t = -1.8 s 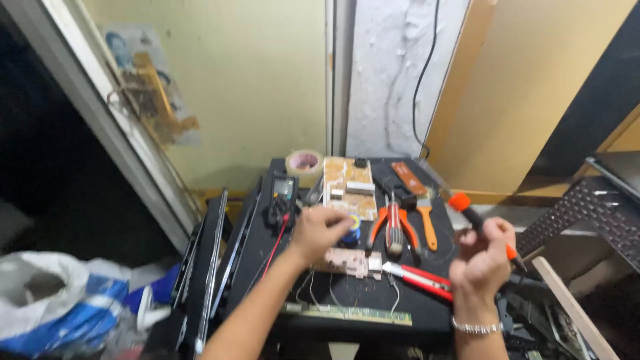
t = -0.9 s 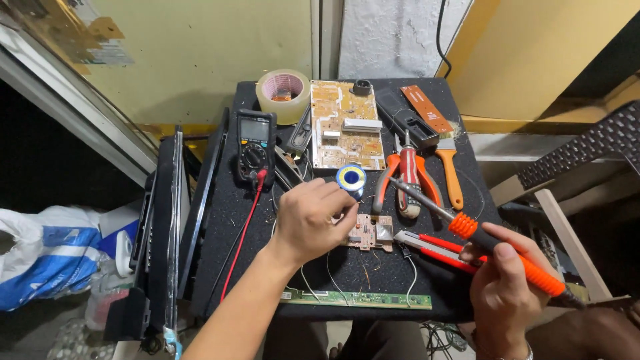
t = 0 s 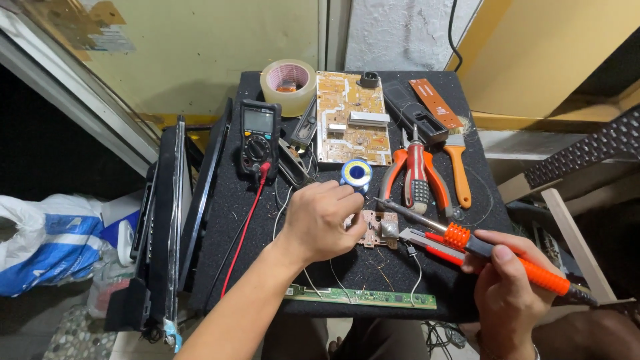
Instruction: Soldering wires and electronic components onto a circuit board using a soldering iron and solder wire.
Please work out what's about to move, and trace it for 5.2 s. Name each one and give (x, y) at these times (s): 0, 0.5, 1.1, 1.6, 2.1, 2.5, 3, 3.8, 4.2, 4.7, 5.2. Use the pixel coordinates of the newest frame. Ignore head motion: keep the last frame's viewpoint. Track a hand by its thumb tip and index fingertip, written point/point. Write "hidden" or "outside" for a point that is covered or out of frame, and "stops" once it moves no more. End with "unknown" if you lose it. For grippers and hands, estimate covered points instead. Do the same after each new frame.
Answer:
orange soldering iron: (468, 242) (468, 242) (465, 241) (468, 241) (473, 231) (463, 245) (461, 246) (460, 245) (455, 244) stops
right hand: (498, 251)/(480, 235) (498, 250)/(478, 235) (495, 249)/(478, 236) (497, 251)/(483, 236) (496, 244)/(481, 237) (486, 260)/(479, 237) (484, 262)/(477, 237) (484, 261)/(477, 236) (479, 259)/(469, 239) stops

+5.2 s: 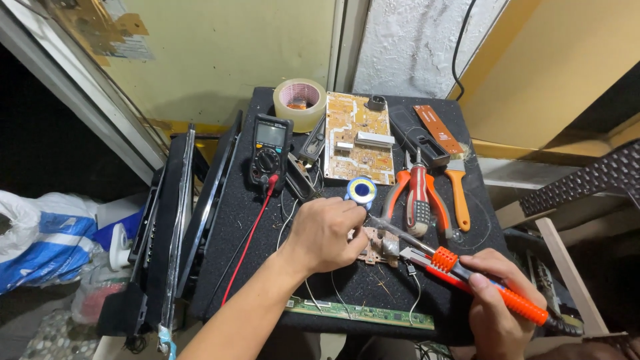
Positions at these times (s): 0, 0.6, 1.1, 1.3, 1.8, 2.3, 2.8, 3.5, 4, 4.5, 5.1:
orange soldering iron: (454, 266) (452, 265) (463, 265) (472, 266) (475, 272) (479, 277) (454, 276) (440, 274) stops
left hand: (361, 230)/(346, 232) (359, 229)/(345, 232) (354, 222)/(346, 228) (347, 197)/(346, 202) (354, 204)/(354, 201) (352, 208)/(347, 209) (344, 226)/(344, 229) (341, 228)/(337, 233) stops
right hand: (476, 278)/(467, 262) (475, 275)/(465, 261) (486, 278)/(477, 260) (500, 280)/(485, 264) (506, 282)/(488, 269) (512, 291)/(495, 276) (478, 286)/(468, 271) (462, 280)/(453, 269) stops

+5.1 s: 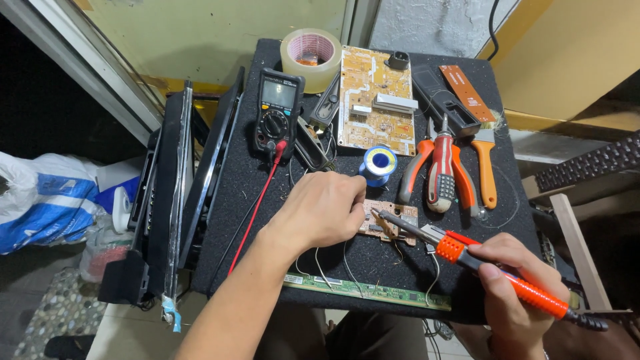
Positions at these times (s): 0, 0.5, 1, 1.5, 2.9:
orange soldering iron: (461, 255) (459, 255) (461, 256) (467, 255) (475, 261)

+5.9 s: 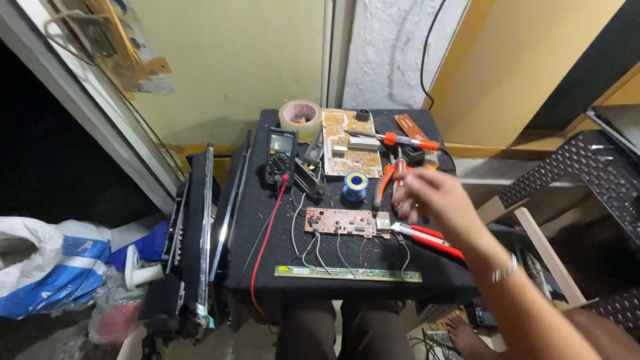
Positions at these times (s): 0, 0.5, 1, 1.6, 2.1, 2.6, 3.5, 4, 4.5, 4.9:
loose white wire: (295, 218) (295, 218) (295, 218) (295, 218) (295, 218) (295, 218) (300, 231) (297, 224) (290, 217) (291, 220)
thin copper wire: (380, 247) (380, 247) (380, 247) (380, 247) (412, 258) (410, 254) (414, 252) (377, 255) stops
right hand: (407, 179)/(396, 174) (388, 267)/(379, 251) (409, 273)/(407, 270) (419, 268)/(414, 265) (424, 264)/(418, 259) (426, 264)/(420, 260) (430, 259)/(426, 257) (354, 303)/(349, 286) (377, 298)/(363, 288) (409, 306)/(403, 298)

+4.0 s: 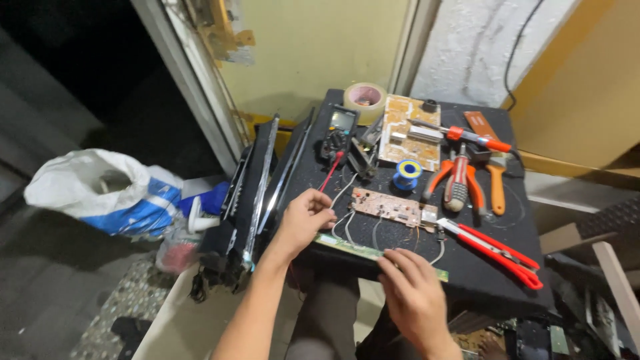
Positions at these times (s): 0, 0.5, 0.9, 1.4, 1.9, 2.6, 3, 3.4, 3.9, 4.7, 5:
red utility knife: (491, 250) (491, 250) (491, 250) (491, 250) (480, 241) (493, 246) stops
thin copper wire: (417, 238) (417, 238) (417, 238) (417, 238) (417, 238) (417, 238) (417, 238) (417, 238) (417, 238) (413, 251) (419, 248)
left hand: (333, 212)/(331, 208) (311, 196)/(310, 189) (327, 229)/(327, 213) (336, 247)/(341, 233) (354, 211)/(348, 210) (346, 216)/(345, 213) (342, 217)/(345, 209) (342, 218)/(345, 211) (344, 209)/(346, 198) (384, 234)/(389, 212) (381, 216)/(384, 211)
right hand: (382, 274)/(380, 258) (406, 275)/(394, 262) (436, 287)/(432, 277) (457, 277)/(455, 266) (484, 254)/(487, 235) (441, 251)/(441, 235) (440, 248)/(447, 244) (441, 245)/(446, 228) (446, 253)/(444, 240) (421, 273)/(420, 270) (425, 273)/(423, 274)

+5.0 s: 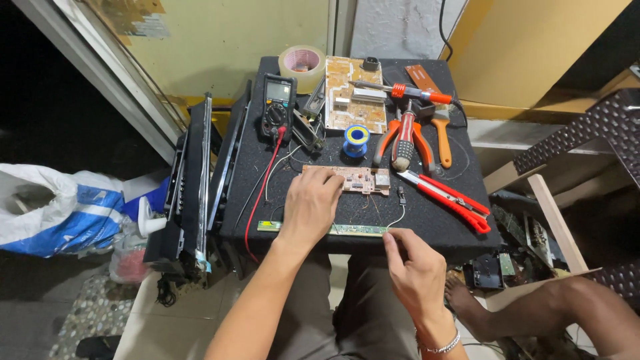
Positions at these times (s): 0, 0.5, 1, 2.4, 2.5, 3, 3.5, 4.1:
red utility knife: (446, 198) (446, 198) (446, 198) (446, 198) (446, 198) (446, 198) (446, 198) (473, 206)
thin copper wire: (378, 214) (379, 212) (380, 207) (364, 198) (364, 198) (374, 196) stops
left hand: (337, 188)/(340, 182) (337, 189)/(335, 185) (337, 184)/(334, 179) (369, 256)/(370, 231) (369, 257)/(370, 231) (397, 225)/(406, 217) (400, 228)/(400, 225) (394, 224)/(399, 222)
right hand: (387, 237)/(386, 239) (391, 234)/(389, 238) (393, 229)/(392, 232) (395, 232)/(395, 233) (398, 231)/(397, 232) (405, 237)/(402, 233) (427, 233)/(423, 229) (478, 225)/(489, 198)

